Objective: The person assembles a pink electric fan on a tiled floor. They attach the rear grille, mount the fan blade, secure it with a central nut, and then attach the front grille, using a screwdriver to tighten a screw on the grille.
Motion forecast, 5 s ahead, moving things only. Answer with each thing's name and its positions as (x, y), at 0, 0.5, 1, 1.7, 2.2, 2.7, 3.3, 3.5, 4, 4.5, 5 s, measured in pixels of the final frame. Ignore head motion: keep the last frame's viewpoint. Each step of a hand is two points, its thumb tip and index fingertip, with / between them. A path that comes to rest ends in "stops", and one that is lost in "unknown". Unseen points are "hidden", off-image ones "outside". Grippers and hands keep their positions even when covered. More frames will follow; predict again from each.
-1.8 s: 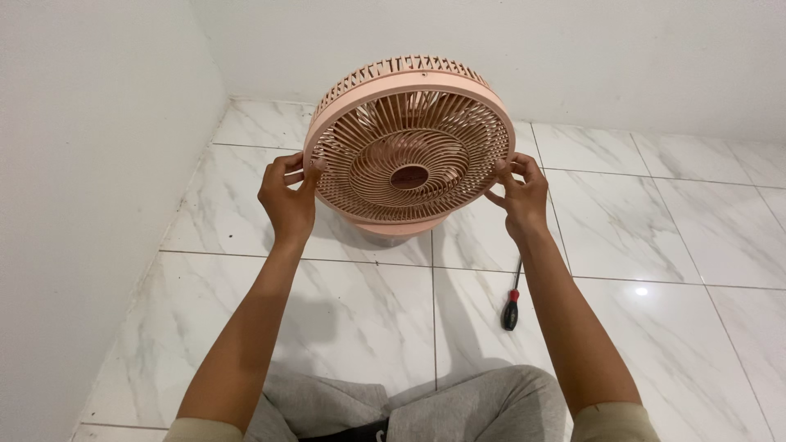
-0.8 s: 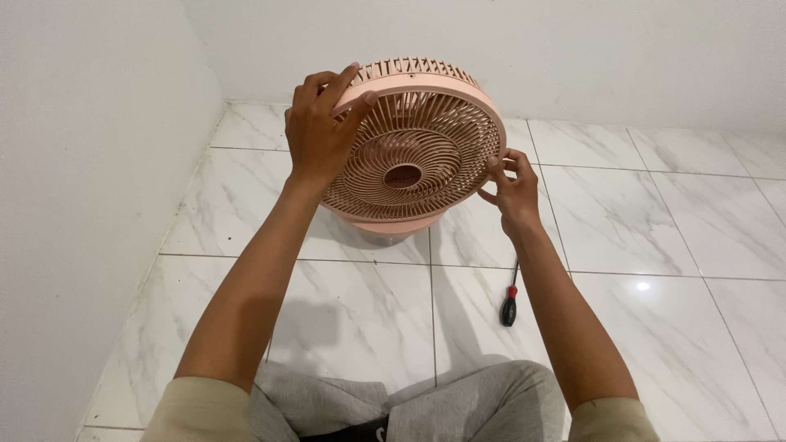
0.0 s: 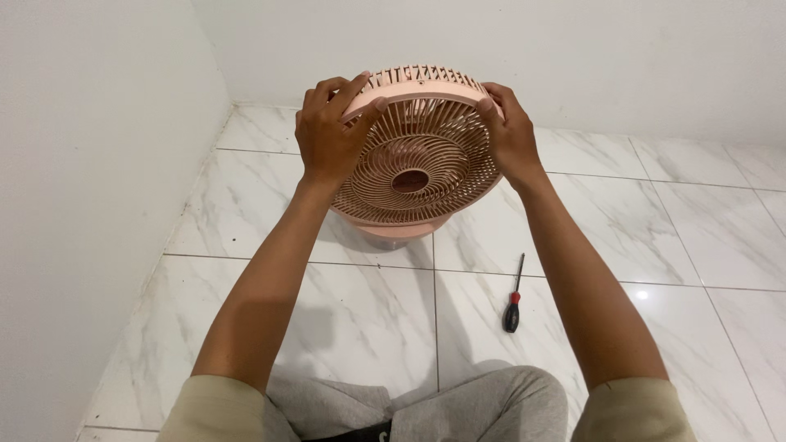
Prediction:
left hand: (386, 105)/(365, 81) (387, 106)/(365, 78) (269, 148)/(307, 135) (295, 188)/(317, 169) (355, 215)/(338, 214) (354, 211)/(339, 209) (327, 187)/(293, 163) (331, 157)/(304, 125) (352, 178)/(326, 144) (491, 256)/(499, 240) (493, 263)/(493, 264)
right hand: (482, 99)/(483, 88) (482, 106)/(482, 95) (535, 152)/(494, 138) (501, 163)/(484, 153) (442, 207)/(454, 205) (437, 211)/(448, 211) (479, 192)/(517, 170) (472, 170)/(506, 137) (471, 197)/(511, 161) (513, 270)/(543, 242) (508, 288)/(533, 268)

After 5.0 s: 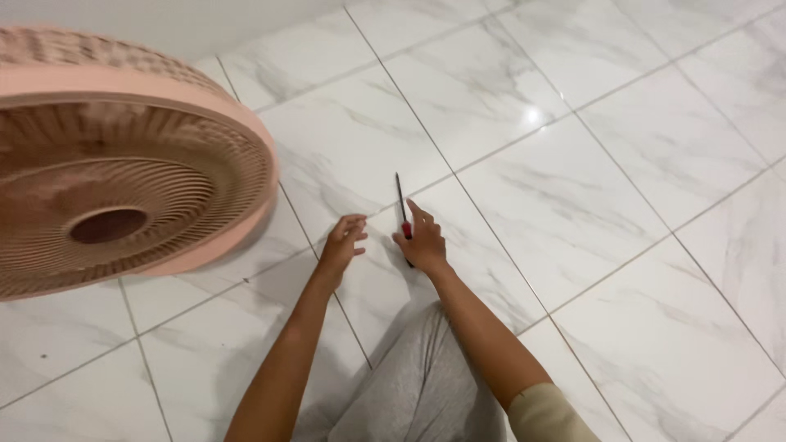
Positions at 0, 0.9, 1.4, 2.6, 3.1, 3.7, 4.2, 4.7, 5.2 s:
red and black screwdriver: (407, 230) (397, 223) (378, 220) (52, 167) hidden hidden hidden hidden hidden
left hand: (361, 222)/(365, 218) (386, 208)/(391, 208) (367, 206)/(380, 186) outside outside outside outside outside outside
right hand: (393, 237)/(412, 199) (393, 229)/(399, 217) (379, 230)/(377, 211) (99, 182)/(122, 109) unknown

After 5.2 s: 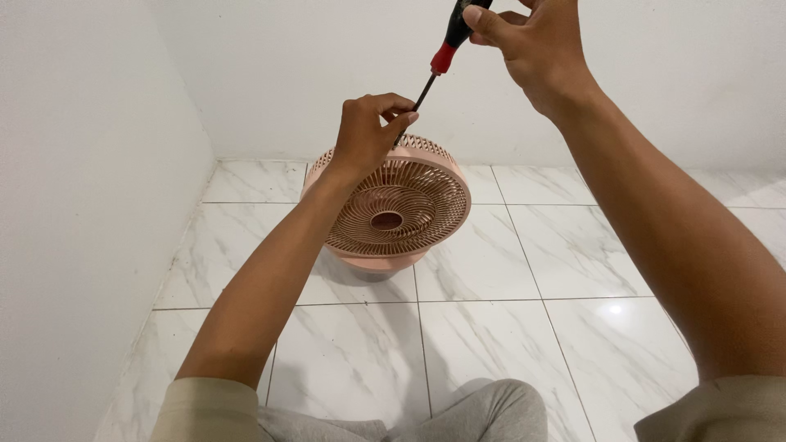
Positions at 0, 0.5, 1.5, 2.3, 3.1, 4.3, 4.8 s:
red and black screwdriver: (442, 59) (438, 62) (438, 63) (431, 70) (438, 73) stops
left hand: (415, 116)/(415, 111) (415, 116)/(414, 112) (409, 125)/(407, 124) (411, 130)/(409, 129) stops
right hand: (472, 13)/outside (469, 13)/outside outside (461, 12)/(471, 12) outside/(469, 7) (454, 0)/(487, 26) (457, 7)/(477, 19)

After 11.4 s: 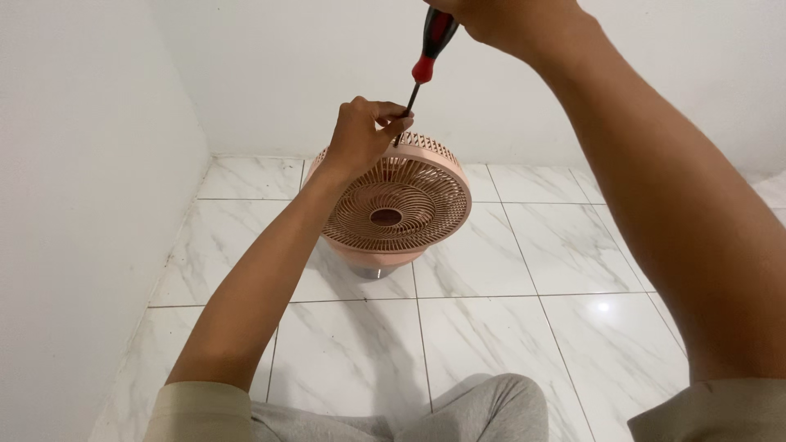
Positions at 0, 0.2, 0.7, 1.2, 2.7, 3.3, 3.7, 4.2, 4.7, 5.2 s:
red and black screwdriver: (422, 70) (426, 70) (419, 65) (423, 73) (474, 144) (518, 194) (503, 246) (477, 283) (472, 293) (471, 294)
left hand: (411, 121)/(411, 114) (410, 121)/(412, 114) (409, 118)/(407, 114) (412, 120)/(412, 116) (449, 113)/(447, 89) (518, 179)/(523, 170) (506, 230)/(507, 232) (472, 263)/(479, 277) (464, 272)/(473, 288) (466, 275)/(472, 292)
right hand: outside/(452, 12) outside/(448, 7) outside/(453, 12) outside/(444, 13) (489, 181)/(492, 160) (522, 225)/(523, 211) (512, 262)/(512, 253) (485, 291)/(485, 287) (477, 298)/(479, 294) (477, 299)/(479, 295)

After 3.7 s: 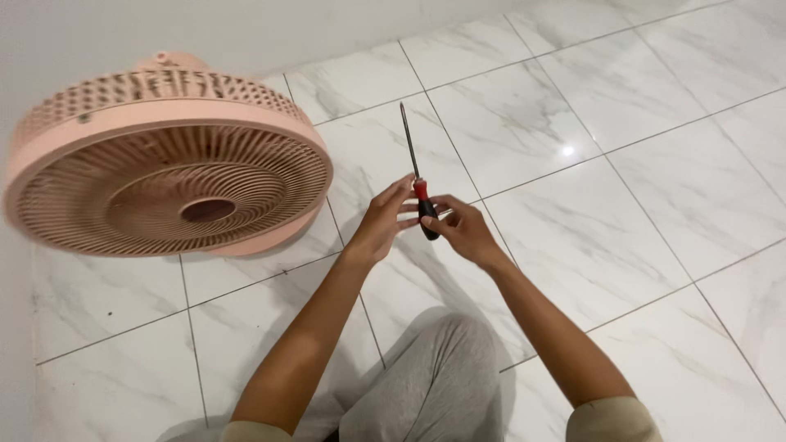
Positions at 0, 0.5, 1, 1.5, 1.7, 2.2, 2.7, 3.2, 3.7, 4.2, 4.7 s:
pink electric fan: (178, 169) (178, 169) (178, 169) (178, 169) (178, 169) (178, 169) (178, 169) (178, 169) (178, 169) (238, 185) (237, 179)
red and black screwdriver: (420, 189) (412, 223) (412, 232) (411, 233) (411, 235) (414, 234) (425, 241) stops
left hand: (406, 182)/(416, 176) (396, 208)/(411, 218) (394, 217)/(410, 228) (397, 219)/(410, 232) (397, 219)/(410, 233) (401, 222)/(411, 234) (393, 223)/(403, 227) (353, 247)/(355, 227) (181, 261)/(143, 241) (100, 231)/(37, 190) (93, 232)/(34, 198)
right hand: (426, 220)/(428, 203) (416, 238)/(418, 230) (413, 243)/(417, 235) (413, 245)/(417, 236) (413, 246)/(419, 238) (415, 244)/(420, 235) (420, 244)/(447, 211) (392, 262)/(424, 215) (340, 242)/(381, 177) (290, 221)/(323, 145) (286, 211)/(317, 131)

